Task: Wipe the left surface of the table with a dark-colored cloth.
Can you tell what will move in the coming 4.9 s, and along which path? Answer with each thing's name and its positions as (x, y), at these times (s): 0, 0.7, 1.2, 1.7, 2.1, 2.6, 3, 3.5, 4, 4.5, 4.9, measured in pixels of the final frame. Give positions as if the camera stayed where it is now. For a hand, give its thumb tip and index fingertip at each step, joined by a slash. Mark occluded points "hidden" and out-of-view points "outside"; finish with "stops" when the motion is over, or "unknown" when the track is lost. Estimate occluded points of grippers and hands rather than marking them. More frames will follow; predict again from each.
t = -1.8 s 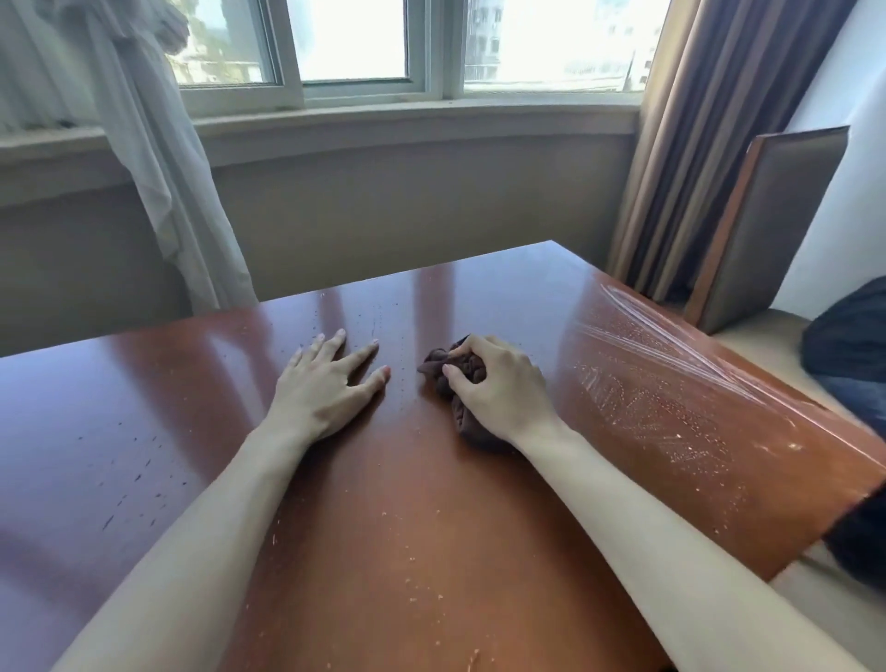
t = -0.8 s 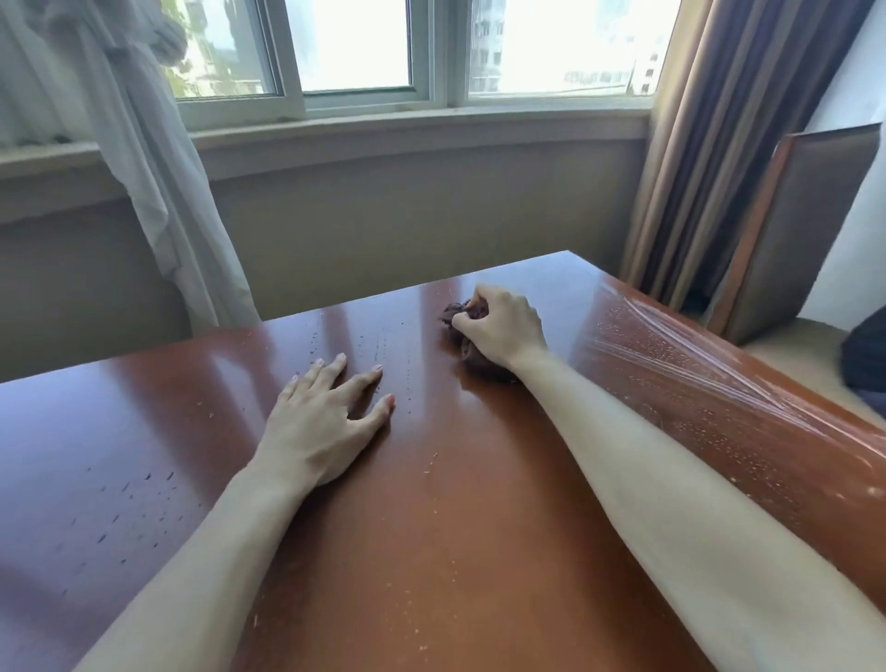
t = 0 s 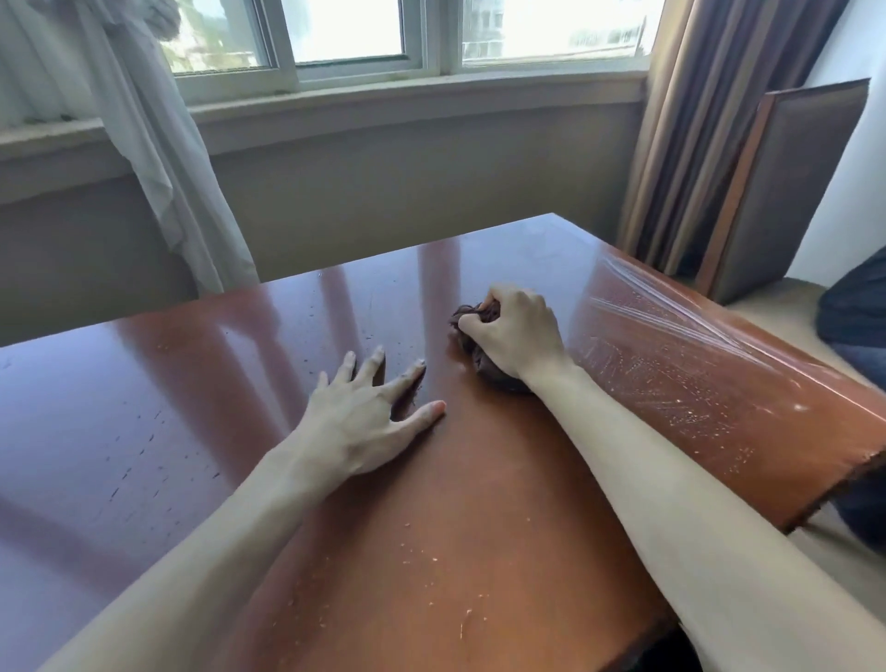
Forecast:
dark brown cloth: (480, 344) (478, 504) (573, 465) (509, 508) (486, 556) (545, 584) (554, 611) (571, 571) (547, 535) (319, 531) (526, 604)
left hand: (441, 405)/(424, 356) (424, 397)/(410, 378) (453, 516)/(447, 454) (411, 530)/(429, 466) (407, 646)/(406, 529) outside/(422, 614) outside/(423, 630) outside/(424, 630) outside/(387, 557) outside/(242, 551) outside/(368, 557)
right hand: (465, 317)/(486, 322) (458, 491)/(478, 485) (558, 440)/(582, 449) (509, 474)/(530, 474) (478, 524)/(499, 524) (542, 552)/(544, 536) (564, 586)/(566, 555) (554, 553)/(561, 524) (552, 485)/(546, 466) (305, 526)/(329, 467) (536, 622)/(501, 548)

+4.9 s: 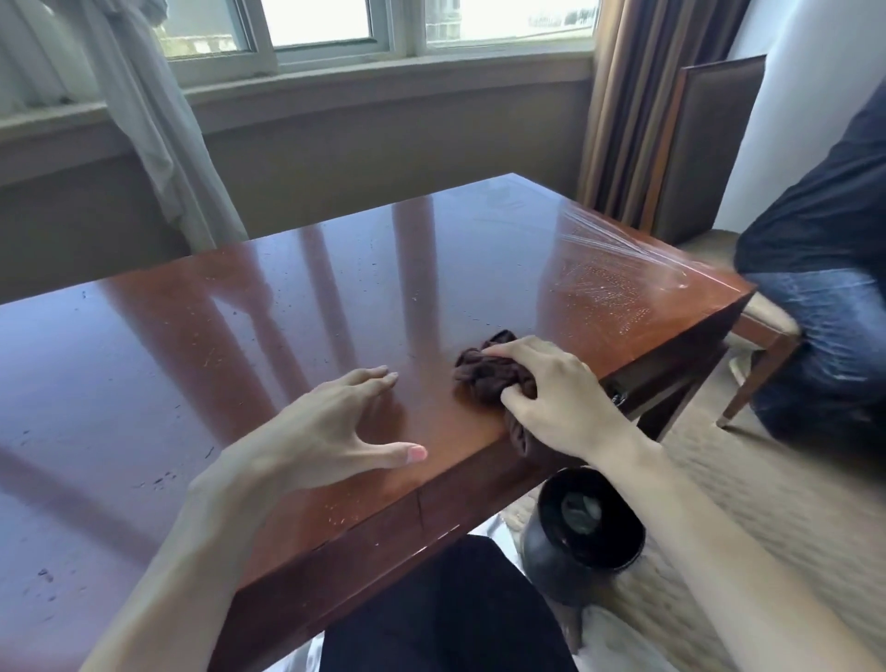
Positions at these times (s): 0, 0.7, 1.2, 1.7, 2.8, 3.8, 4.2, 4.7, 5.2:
dark brown cloth: (501, 382) (486, 362) (549, 330) (541, 359) (544, 280) (580, 308) (577, 323) (584, 285) (591, 273)
left hand: (426, 451)/(401, 365) (456, 476)/(419, 378) (483, 431)/(448, 365) (499, 388)/(470, 336) (514, 341)/(493, 295) stops
right hand: (507, 390)/(484, 355) (490, 353)/(474, 329) (558, 317)/(552, 304) (545, 360)/(537, 333) (533, 261)/(550, 266) (564, 294)/(582, 296) (563, 309)/(580, 310) (570, 269)/(586, 263) (581, 244)/(599, 258)

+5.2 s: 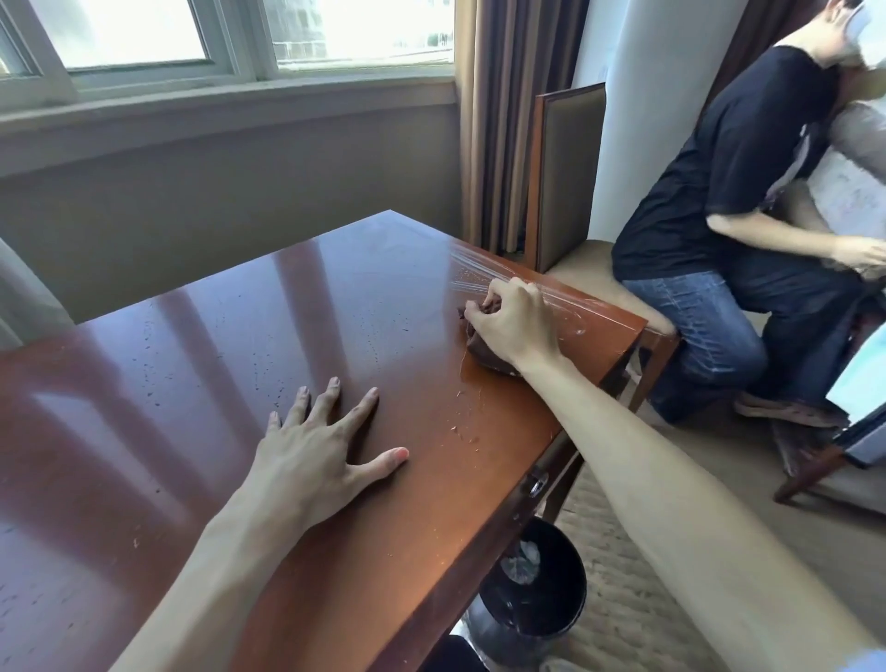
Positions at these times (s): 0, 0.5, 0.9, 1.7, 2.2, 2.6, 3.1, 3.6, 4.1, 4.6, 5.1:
dark brown cloth: (486, 337) (502, 356) (529, 331) (552, 311) (530, 356) (560, 336) (579, 326) (566, 343) (571, 326) (560, 315) (473, 329)
left hand: (404, 453)/(376, 385) (405, 453)/(378, 387) (404, 451)/(378, 384) (407, 450)/(380, 383) (428, 430)/(400, 375) (455, 415)/(431, 364) (453, 415)/(432, 364) (455, 412)/(434, 365) (456, 412)/(435, 363) (458, 407)/(436, 361) (385, 374)/(373, 351)
right hand: (470, 306)/(492, 319) (490, 328)/(508, 340) (516, 299)/(529, 308) (549, 281)/(560, 293) (522, 321)/(535, 330) (561, 301)/(571, 313) (579, 298)/(589, 309) (565, 319)/(575, 326) (563, 303)/(574, 309) (557, 283)/(564, 292) (465, 303)/(476, 301)

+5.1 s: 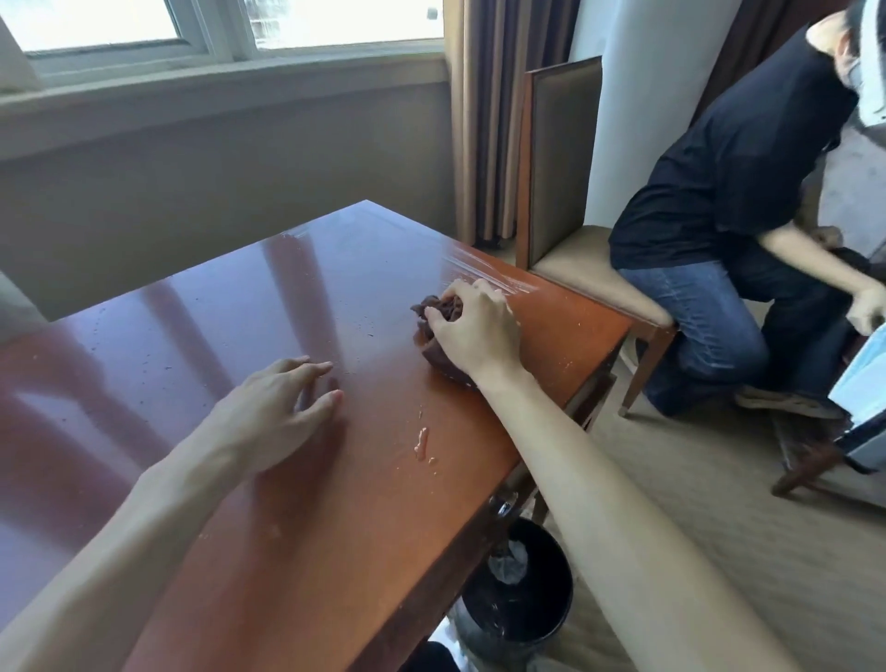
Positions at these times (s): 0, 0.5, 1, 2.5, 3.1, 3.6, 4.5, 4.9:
dark brown cloth: (439, 337) (340, 362) (427, 400) (328, 304) (326, 428) (276, 316) (323, 414) (278, 263)
left hand: (338, 389)/(330, 362) (298, 387)/(275, 350) (367, 389)/(343, 355) (278, 394)/(262, 354) (275, 393)/(256, 357) (272, 393)/(255, 353) (268, 361)/(256, 347) (267, 343)/(249, 313)
right hand: (430, 308)/(443, 305) (324, 352)/(337, 346) (407, 374)/(417, 368) (317, 280)/(326, 283) (291, 401)/(324, 401) (257, 293)/(277, 298) (295, 385)/(323, 389) (261, 241)/(277, 246)

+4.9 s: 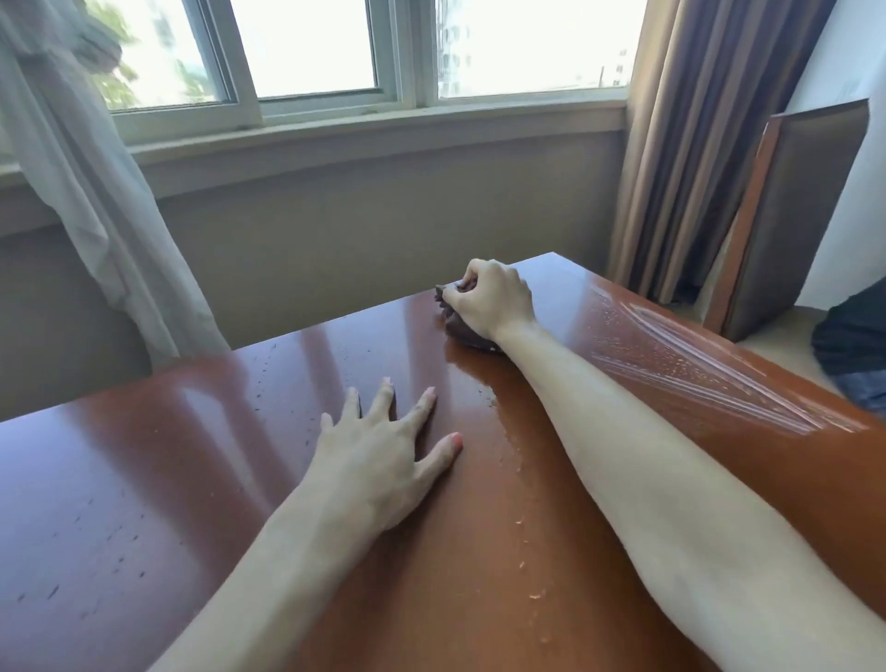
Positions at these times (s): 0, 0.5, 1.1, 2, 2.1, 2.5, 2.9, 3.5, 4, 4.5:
dark brown cloth: (461, 317) (506, 415) (478, 328) (497, 351) (534, 398) (553, 402) (497, 292) (575, 445) (455, 287) (523, 351)
left hand: (456, 433)/(431, 381) (455, 430)/(429, 382) (473, 421)/(444, 370) (470, 421)/(444, 372) (476, 422)/(448, 371) (476, 423)/(447, 373) (472, 423)/(452, 368) (477, 424)/(450, 374) (475, 417)/(458, 363) (467, 413)/(447, 368)
right hand: (449, 290)/(463, 298) (483, 379)/(506, 385) (480, 295)/(487, 300) (492, 335)/(473, 325) (534, 380)/(515, 365) (555, 369)/(550, 358) (504, 271)/(500, 272) (568, 404)/(557, 392) (458, 267)/(454, 264) (513, 328)/(508, 319)

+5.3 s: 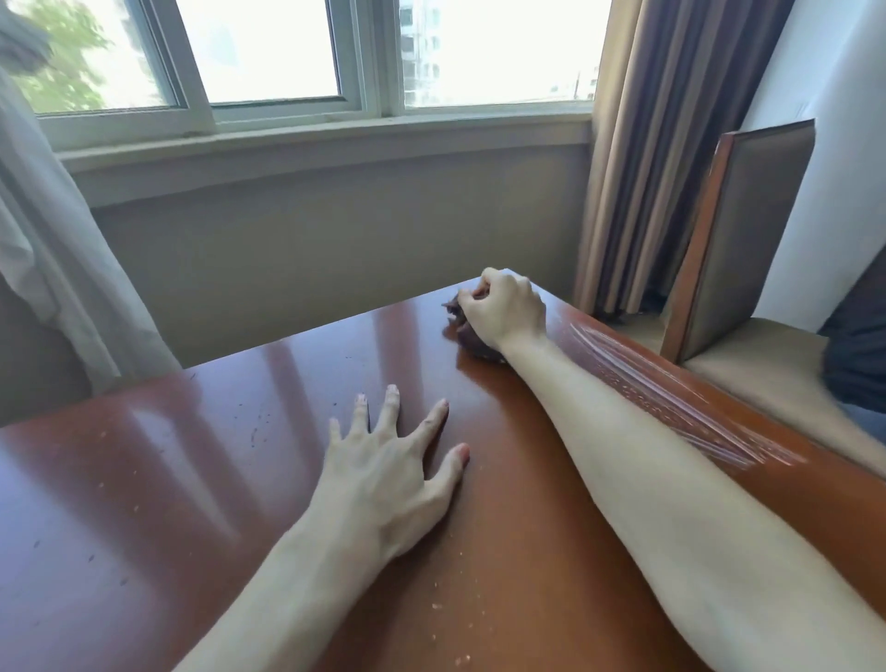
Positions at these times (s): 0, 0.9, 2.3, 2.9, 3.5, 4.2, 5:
dark brown cloth: (471, 326) (517, 389) (524, 320) (627, 465) (569, 360) (610, 349) (693, 408)
left hand: (461, 445)/(446, 391) (462, 447)/(444, 397) (461, 443)/(444, 393) (466, 445)/(444, 397) (461, 438)/(444, 391) (535, 473)/(506, 410) (537, 473)/(504, 414)
right hand: (464, 291)/(478, 303) (510, 347)/(533, 368) (525, 290)/(535, 303) (612, 415)/(638, 440) (567, 324)/(581, 339) (609, 318)/(615, 326) (685, 369)/(695, 378)

